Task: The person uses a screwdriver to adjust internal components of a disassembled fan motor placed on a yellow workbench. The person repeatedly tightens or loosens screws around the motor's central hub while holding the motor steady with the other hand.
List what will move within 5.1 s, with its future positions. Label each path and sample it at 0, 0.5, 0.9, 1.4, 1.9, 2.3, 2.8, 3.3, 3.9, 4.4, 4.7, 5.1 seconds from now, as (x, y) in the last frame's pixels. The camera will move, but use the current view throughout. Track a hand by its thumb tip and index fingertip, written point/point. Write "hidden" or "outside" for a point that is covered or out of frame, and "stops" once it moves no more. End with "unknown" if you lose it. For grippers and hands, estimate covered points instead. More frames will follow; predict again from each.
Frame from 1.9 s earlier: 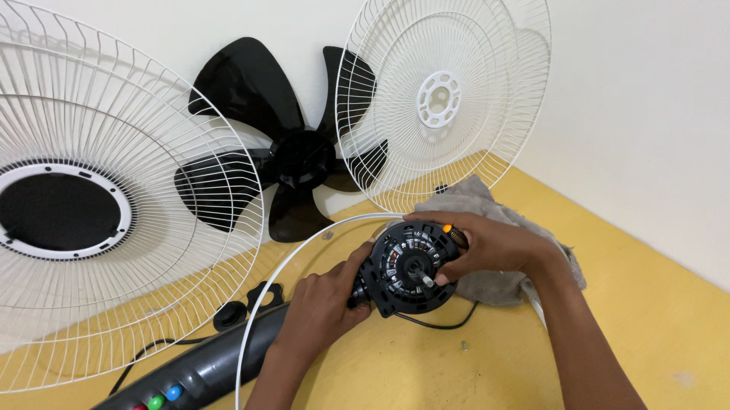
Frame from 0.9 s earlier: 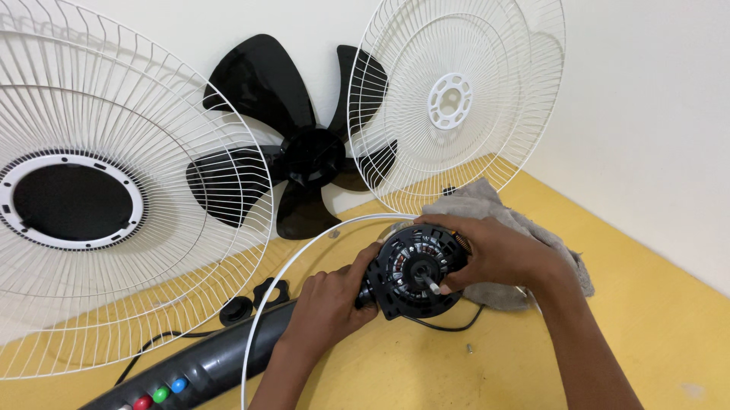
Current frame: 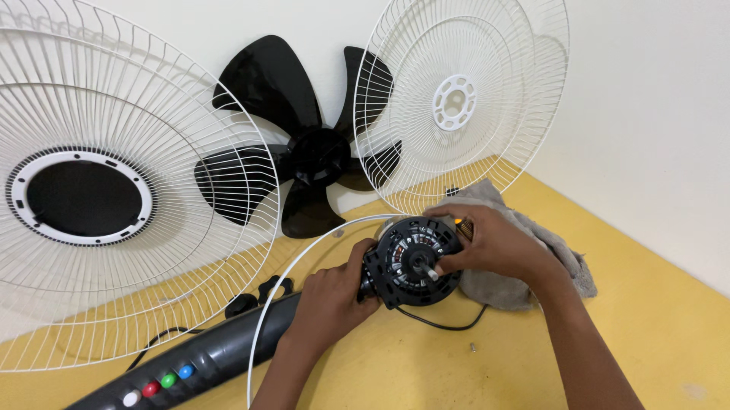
orange and black screwdriver: (463, 227) (424, 220) (397, 228) (397, 227) (400, 224) (398, 224) (395, 225) (383, 222) (392, 221) (388, 231) (396, 221) (389, 215)
black fan motor on its stand: (417, 262) (410, 255) (402, 258) (403, 258) (406, 257) (403, 256) (403, 256) (397, 263) (406, 254) stops
left hand: (378, 299)/(371, 240) (377, 303)/(365, 245) (378, 301)/(363, 243) (376, 302)/(363, 242) (376, 302)/(362, 241) (373, 302)/(362, 243) (374, 299)/(361, 235) (428, 295)/(391, 227) (418, 300)/(387, 225) (420, 302)/(388, 217) (417, 301)/(387, 218) (426, 296)/(383, 209)
right hand: (435, 273)/(425, 214) (420, 228)/(416, 182) (387, 239)/(382, 205) (385, 239)/(378, 199) (387, 234)/(381, 192) (386, 233)/(381, 198) (379, 237)/(382, 202) (357, 237)/(378, 206) (399, 213)/(382, 181) (369, 226)/(373, 197) (373, 225)/(395, 196) (364, 225)/(386, 200)

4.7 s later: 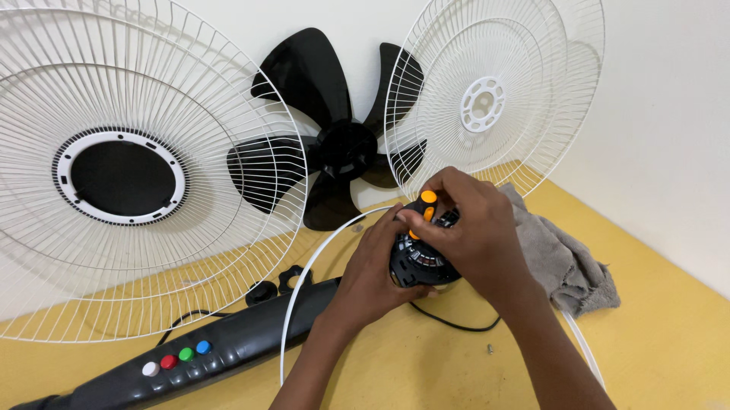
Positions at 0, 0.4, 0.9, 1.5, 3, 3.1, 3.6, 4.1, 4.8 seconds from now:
orange and black screwdriver: (423, 214) (417, 208) (416, 219) (407, 217) (413, 211) (422, 210) (408, 222) (414, 213) (419, 203)
left hand: (436, 297)/(411, 213) (446, 292)/(408, 203) (414, 244)/(407, 219) (407, 246)/(404, 226) (444, 280)/(410, 209) (442, 276)/(412, 215) (414, 243)/(409, 229) (408, 231)/(407, 207) (418, 243)/(411, 210)
right hand: (401, 217)/(424, 190) (392, 216)/(415, 194) (404, 224)/(396, 175) (402, 223)/(393, 180) (404, 211)/(409, 188) (405, 210)/(415, 189) (413, 219)/(395, 192) (403, 213)/(408, 188) (398, 205)/(409, 184)

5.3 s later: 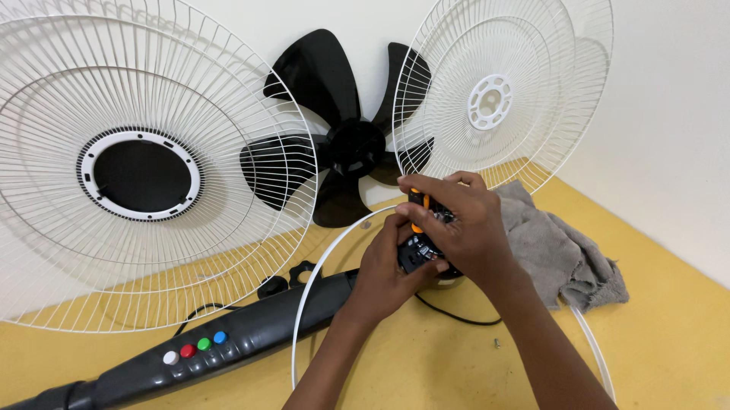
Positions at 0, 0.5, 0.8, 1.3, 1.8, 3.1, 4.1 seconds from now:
orange and black screwdriver: (419, 211) (423, 209) (423, 206) (415, 212) (516, 287) (542, 210) (527, 228)
black fan motor on its stand: (428, 245) (432, 242) (429, 245) (428, 243) (440, 236) (441, 235) (448, 260)
left hand: (450, 268)/(416, 207) (449, 288)/(411, 204) (448, 288)/(408, 207) (446, 288)/(408, 210) (446, 285)/(415, 202) (446, 279)/(405, 189) (400, 291)/(398, 233)
right hand: (405, 209)/(404, 177) (413, 213)/(423, 185) (410, 208)/(427, 187) (402, 221)/(405, 187) (499, 317)/(508, 311) (507, 223)/(503, 221) (492, 240)/(494, 243)

